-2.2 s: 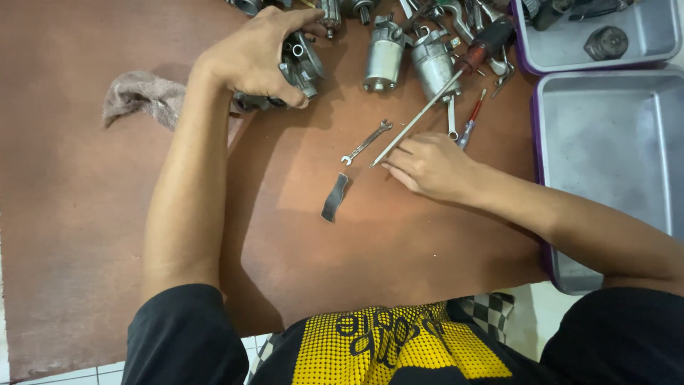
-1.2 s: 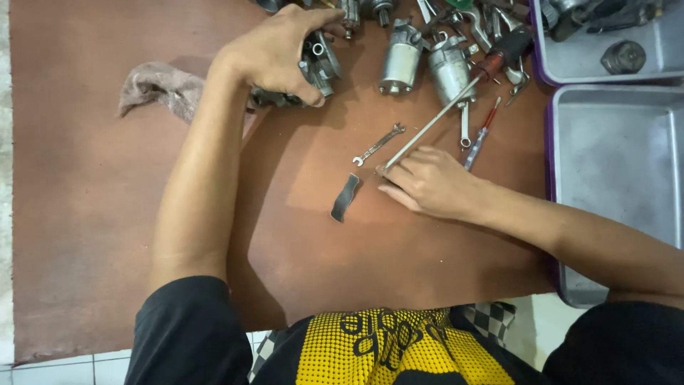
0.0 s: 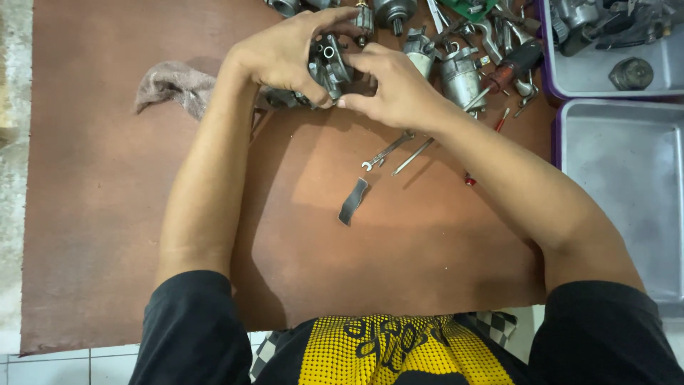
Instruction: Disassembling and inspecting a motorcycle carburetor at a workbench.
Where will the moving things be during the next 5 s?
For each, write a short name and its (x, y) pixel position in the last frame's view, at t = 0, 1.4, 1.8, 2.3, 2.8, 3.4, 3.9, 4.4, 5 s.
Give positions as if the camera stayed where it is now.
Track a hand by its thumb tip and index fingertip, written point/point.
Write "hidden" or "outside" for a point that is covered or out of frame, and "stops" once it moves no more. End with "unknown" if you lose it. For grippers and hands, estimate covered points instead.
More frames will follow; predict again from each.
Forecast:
grey metal carburetor body: (326, 70) (333, 67) (329, 64) (336, 64) (348, 54) stops
silver float bowl cover: hidden hidden (303, 88) (310, 87) (328, 62) (330, 55) (332, 57) stops
left hand: (324, 104)/(358, 6) (321, 92)/outside (325, 79)/outside (346, 53)/(357, 1) (337, 8)/(358, 24) (343, 21)/(354, 41) (344, 22)/(350, 51) stops
right hand: (343, 106)/(342, 61) (359, 97)/(355, 43) (342, 118)/(346, 23) (343, 97)/(347, 9) (365, 62)/(359, 26) (364, 53)/(353, 46) (368, 56)/(360, 44) unknown

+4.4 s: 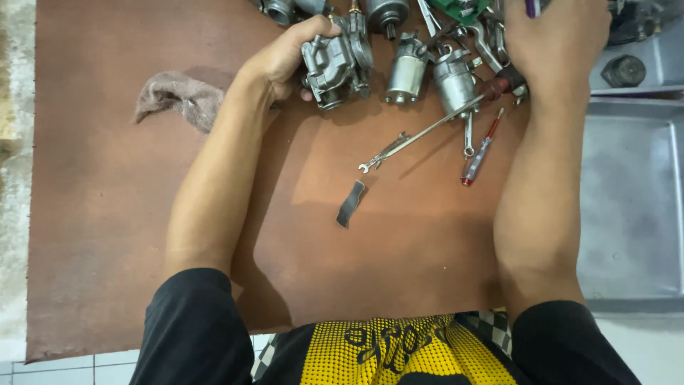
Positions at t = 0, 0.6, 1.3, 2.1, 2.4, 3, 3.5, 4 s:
grey metal carburetor body: (342, 64) (343, 67) (343, 74) stops
silver float bowl cover: (327, 62) (328, 63) (336, 64) (341, 62) (343, 62) stops
long screwdriver with red and black handle: (466, 108) (474, 117) (515, 51) (499, 7) outside outside outside outside
left hand: (335, 28)/(339, 56) (335, 30)/(339, 56) (341, 31)/(343, 59) (350, 25)/(354, 53) (351, 25)/(355, 53) (354, 24)/(354, 56) stops

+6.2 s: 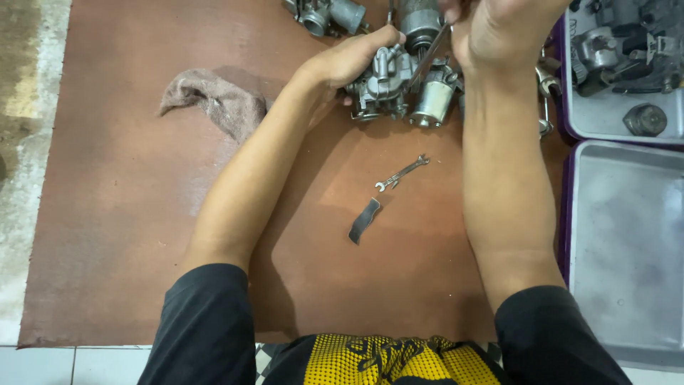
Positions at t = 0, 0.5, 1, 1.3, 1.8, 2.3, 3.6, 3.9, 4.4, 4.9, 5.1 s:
long screwdriver with red and black handle: hidden hidden (446, 41) (443, 44) (434, 51) (422, 57) (428, 20) (423, 30) stops
left hand: (401, 38)/(399, 64) (402, 34)/(403, 58) (400, 30)/(401, 62) (401, 33)/(400, 63) (401, 35)/(401, 60) (401, 30)/(405, 61) (403, 20)/(405, 55) (399, 25)/(401, 47) (400, 26)/(406, 56) (403, 27)/(406, 57) (403, 23)/(405, 52)

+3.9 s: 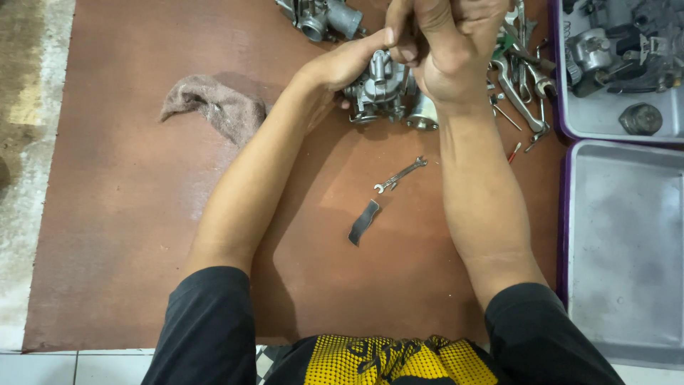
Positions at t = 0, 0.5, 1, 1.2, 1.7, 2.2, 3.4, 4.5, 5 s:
long screwdriver with red and black handle: (416, 32) (415, 33) (415, 35) (414, 35) (433, 19) (464, 45) (382, 163) stops
left hand: (394, 29)/(396, 51) (394, 30)/(402, 59) (397, 30)/(402, 60) (397, 27)/(400, 55) (398, 36)/(404, 66) (397, 43)/(401, 71) (402, 40)/(403, 65) (398, 44)/(399, 70) (400, 44)/(402, 71)
right hand: outside/(402, 18) outside/(403, 17) outside/(405, 17) outside/(404, 23) outside/(430, 11) (480, 7)/(452, 28) (396, 170)/(396, 165) (404, 95)/(410, 88) (413, 93)/(430, 57)

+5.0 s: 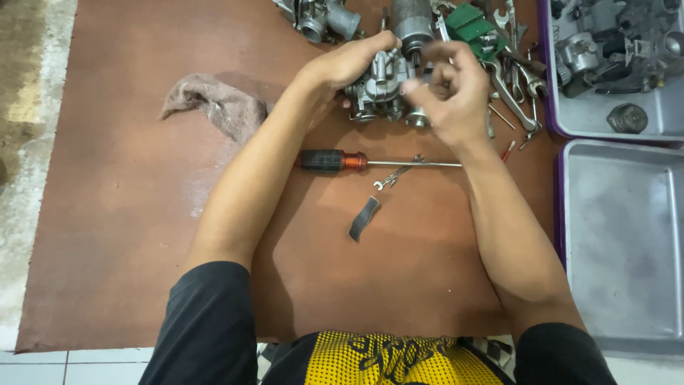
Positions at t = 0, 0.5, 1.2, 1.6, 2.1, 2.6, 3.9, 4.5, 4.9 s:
grey metal carburetor body: (377, 90) (377, 87) (381, 90) (389, 83) stops
silver float bowl cover: (387, 74) (392, 74) (405, 67) (440, 53) (407, 185) (409, 194) (397, 212) stops
left hand: (396, 42)/(397, 69) (391, 30)/(398, 69) (385, 19)/(412, 47) (388, 49)/(378, 50) (384, 49)/(383, 51) stops
right hand: (408, 91)/(425, 55) (383, 105)/(407, 52) (400, 95)/(421, 48) (442, 83)/(456, 34) (425, 207)/(398, 164) (434, 197)/(415, 175) (412, 146)/(412, 88) (406, 144)/(411, 91) (406, 145)/(409, 91)

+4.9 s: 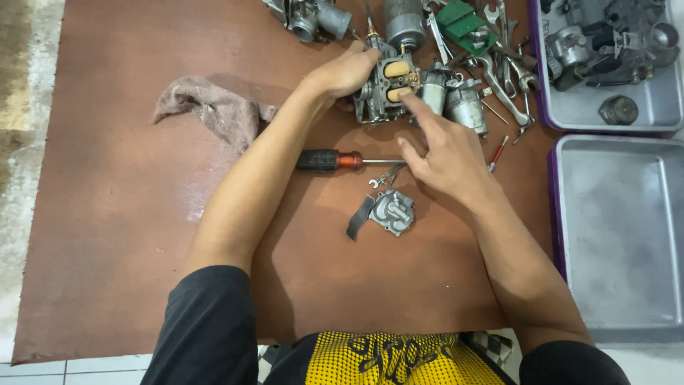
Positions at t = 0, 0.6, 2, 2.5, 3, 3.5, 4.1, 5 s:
grey metal carburetor body: (387, 84) (387, 82) (379, 79) (379, 83) (374, 81) stops
small open-end wrench: (392, 171) (392, 171) (392, 171) (392, 171) (392, 171) (392, 171) (392, 171) (397, 152)
left hand: (378, 50)/(375, 52) (376, 49)/(377, 49) (365, 49)/(373, 57) stops
right hand: (400, 144)/(402, 90) (405, 117)/(418, 69) (520, 92)/(520, 81) (525, 78)/(521, 66) (550, 100)/(550, 91) (544, 113)/(544, 103) (421, 154)/(413, 153) (416, 165)/(425, 157)

